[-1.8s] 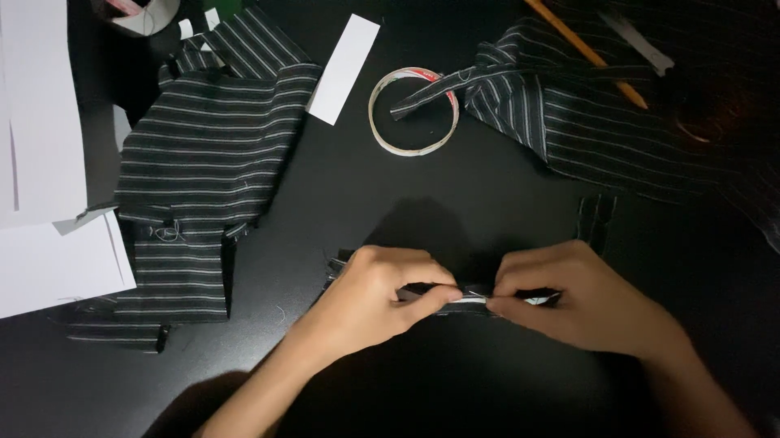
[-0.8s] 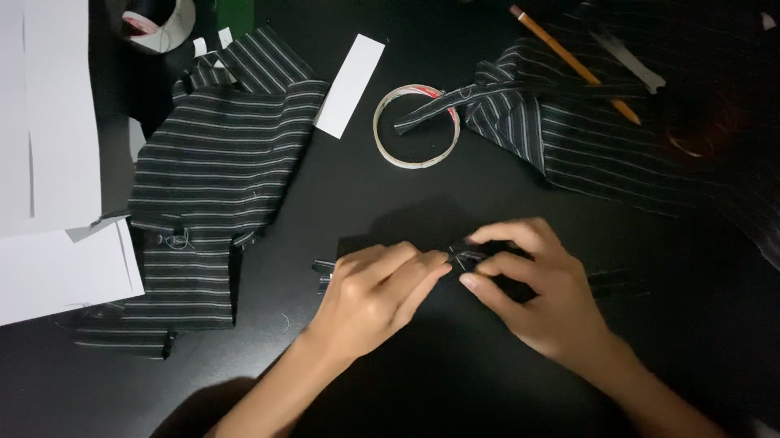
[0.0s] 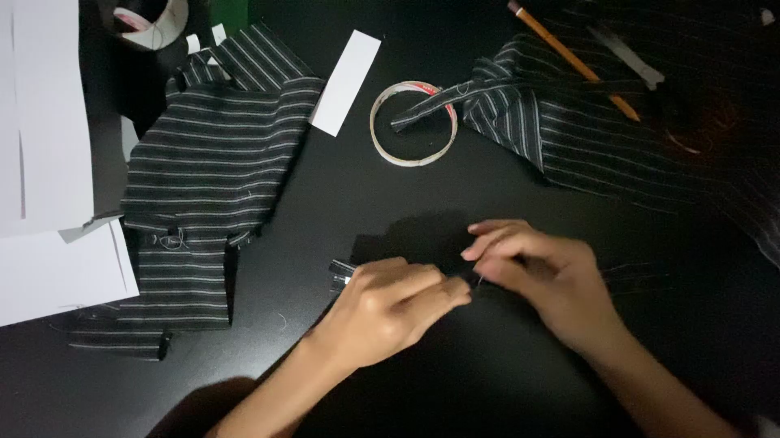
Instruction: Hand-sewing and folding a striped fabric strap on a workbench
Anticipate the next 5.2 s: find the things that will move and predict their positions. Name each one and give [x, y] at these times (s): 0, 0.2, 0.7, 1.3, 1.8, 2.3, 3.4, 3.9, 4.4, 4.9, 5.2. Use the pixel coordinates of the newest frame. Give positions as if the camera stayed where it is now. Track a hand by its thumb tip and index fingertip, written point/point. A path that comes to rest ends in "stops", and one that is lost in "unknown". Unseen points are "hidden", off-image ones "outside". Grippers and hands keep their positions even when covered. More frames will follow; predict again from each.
striped fabric strap with white lining: [478, 280] [485, 290] [475, 277] [481, 280] [469, 287] [466, 275] [475, 264] [472, 269] [474, 265] [474, 282] [489, 270]
sewing needle with thread: [480, 280] hidden hidden hidden [468, 258] [462, 251] [470, 254] [466, 272] [455, 287] [463, 273] [472, 266]
left hand: [462, 287]/[452, 291] [463, 292]/[458, 285] [440, 273]/[444, 273] [444, 272]/[444, 276] [452, 293]/[455, 285] [443, 277]/[439, 274] [432, 258]/[432, 268] [433, 255]/[420, 281] [437, 276]/[443, 282] [446, 277]/[442, 275] [455, 284]/[447, 280]
right hand: [486, 259]/[481, 270] [589, 182]/[586, 211] [709, 140]/[700, 125] [699, 149]/[695, 126] [483, 277]/[473, 271] [486, 265]/[476, 253] [496, 263]/[483, 253] [485, 271]/[478, 264] [483, 282]/[458, 290] [484, 272]/[491, 252] [461, 282]/[459, 287]

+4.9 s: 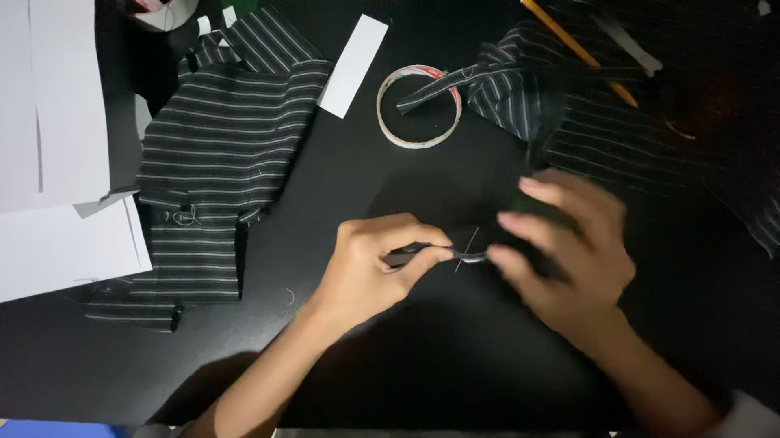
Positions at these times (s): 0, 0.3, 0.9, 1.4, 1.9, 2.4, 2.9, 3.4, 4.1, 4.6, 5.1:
striped fabric strap with white lining: [478, 257] [491, 246] [483, 229] [477, 227] [485, 268] [490, 258] [464, 276] [470, 276] [483, 267] [496, 254] [497, 245]
left hand: [451, 252]/[447, 250] [459, 259]/[451, 256] [434, 240]/[430, 243] [426, 240]/[426, 238] [435, 267]/[433, 268] [436, 264]/[434, 266] [450, 277]/[447, 274] [442, 272]/[436, 290] [409, 272]/[407, 274] [383, 251]/[387, 250] [374, 239]/[388, 234]
right hand: [487, 248]/[494, 229] [464, 258]/[463, 262] [771, 184]/[736, 177] outside/[741, 131] [536, 290]/[525, 289] [568, 232]/[554, 228] [474, 293]/[473, 290] [480, 291]/[479, 289] [502, 269]/[508, 286] [528, 260]/[531, 266] [532, 255]/[532, 258]

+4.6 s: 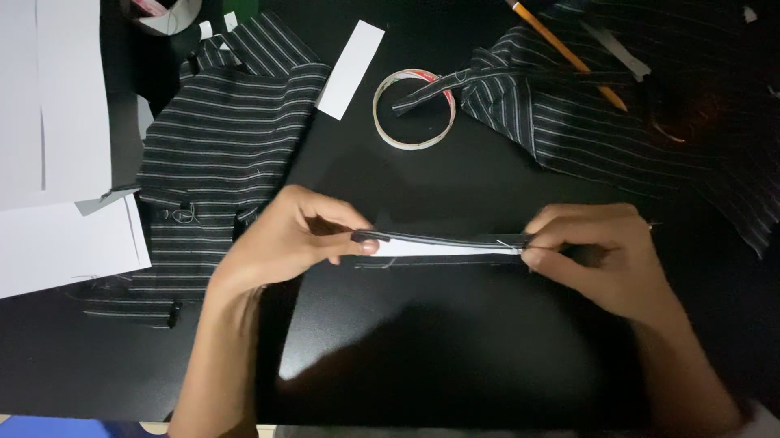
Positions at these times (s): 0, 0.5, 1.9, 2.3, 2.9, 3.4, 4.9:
striped fabric strap with white lining: [487, 251] [489, 242] [462, 271] [472, 263] [464, 266] [464, 265] [456, 278]
left hand: [378, 247]/[381, 247] [369, 236]/[383, 231] [422, 276]/[428, 283] [391, 264]/[396, 266] [391, 246]/[389, 270] [390, 265]/[397, 279] [422, 275]/[435, 287]
right hand: [519, 256]/[522, 263] [523, 252]/[524, 254] [473, 280]/[475, 293] [491, 272]/[486, 284] [478, 280]/[468, 288] [481, 274]/[474, 285] [474, 278]/[461, 284]

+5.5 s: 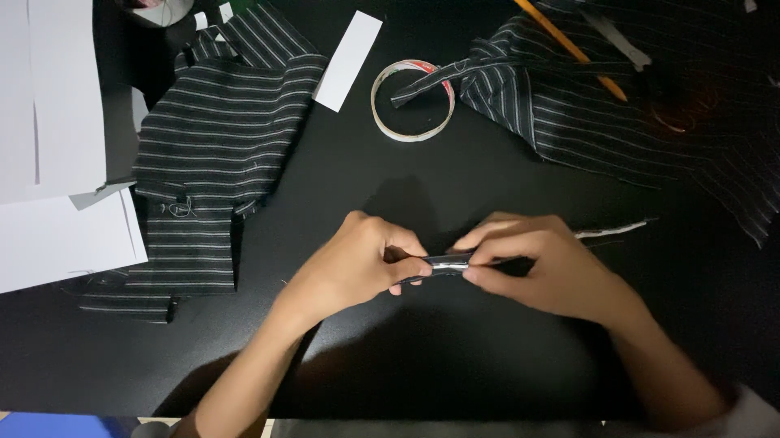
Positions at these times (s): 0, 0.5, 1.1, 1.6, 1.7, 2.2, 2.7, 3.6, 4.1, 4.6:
striped fabric strap with white lining: [456, 264] [465, 257] [460, 264] [459, 263] [459, 262] [461, 265] [457, 242] [469, 212] [473, 214] [482, 234]
sewing needle with thread: hidden hidden hidden hidden hidden hidden hidden [443, 218] [449, 218] [469, 221]
left hand: [425, 269]/[426, 271] [417, 265]/[420, 269] [430, 271]/[433, 272] [428, 264]/[431, 274] [428, 263]/[431, 276] [430, 265]/[429, 280] [434, 242]/[418, 273] [426, 214]/[424, 225] [427, 222]/[440, 219] [446, 238]/[449, 245]
right hand: [467, 270]/[469, 278] [479, 266]/[499, 281] [473, 266]/[493, 285] [469, 267]/[490, 285] [470, 268]/[490, 286] [470, 269]/[491, 288] [456, 250]/[469, 265] [458, 232]/[463, 234] [459, 236]/[466, 238] [493, 203]/[502, 220]

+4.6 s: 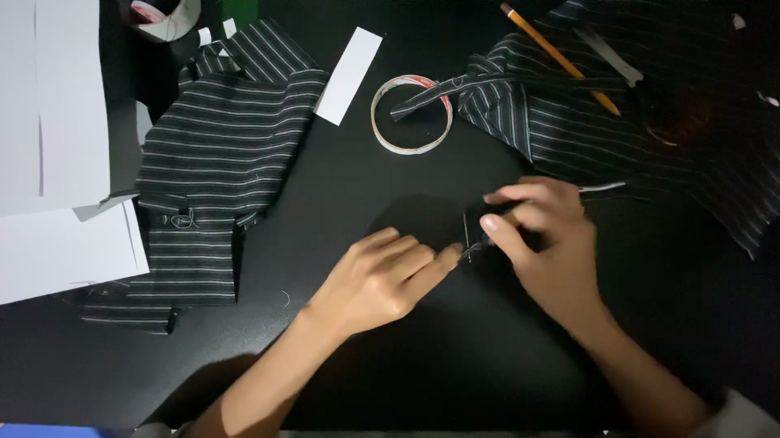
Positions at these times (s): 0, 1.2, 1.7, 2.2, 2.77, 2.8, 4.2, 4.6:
striped fabric strap with white lining: [478, 246] [473, 252] [472, 249] [471, 255] [470, 231] [469, 229] [466, 269] [471, 274]
sewing needle with thread: [466, 234] hidden hidden [497, 265] [468, 275] [471, 270] hidden hidden
left hand: [443, 250]/[447, 257] [440, 255]/[447, 256] [440, 254]/[443, 256] [431, 246]/[438, 249] [414, 224]/[418, 227] [412, 222]/[416, 224] [434, 266]/[436, 272] [442, 262]/[441, 270]
right hand: [488, 215]/[498, 231] [515, 221]/[504, 197] [499, 235]/[486, 236] [505, 252]/[504, 257] [484, 274]/[484, 274] [488, 269]/[490, 274] [711, 121]/[705, 120] [537, 195]/[528, 187]

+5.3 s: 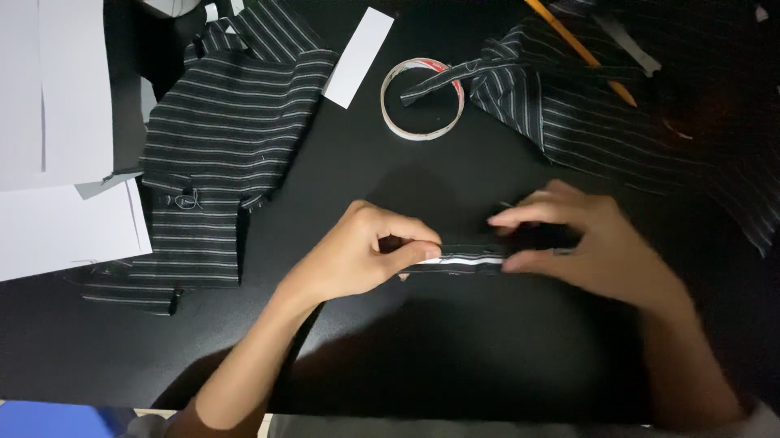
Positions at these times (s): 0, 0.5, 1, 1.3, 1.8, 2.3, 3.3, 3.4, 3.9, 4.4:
striped fabric strap with white lining: [478, 259] [457, 237] [481, 238] [452, 236] [458, 233] [472, 236] [467, 232] [467, 232] [470, 235] [463, 236]
sewing needle with thread: [506, 204] [470, 213] [460, 208] [464, 202] [469, 199] [469, 195] stops
left hand: [439, 249]/[435, 263] [439, 227]/[436, 230] [424, 203]/[428, 208] [436, 222]/[432, 182] [433, 222]/[428, 180] [457, 231]/[450, 181] [383, 173]/[368, 158] [420, 204]/[392, 145] [457, 233]/[446, 161] [429, 224]/[431, 210]
right hand: [506, 270]/[493, 231] [461, 236]/[454, 222] [448, 229]/[447, 222] [453, 226]/[453, 223] [460, 219]/[458, 223] [475, 214]/[468, 219] [470, 215]/[466, 220] [470, 214]/[465, 217] [470, 214]/[468, 219] [476, 209]/[468, 211]

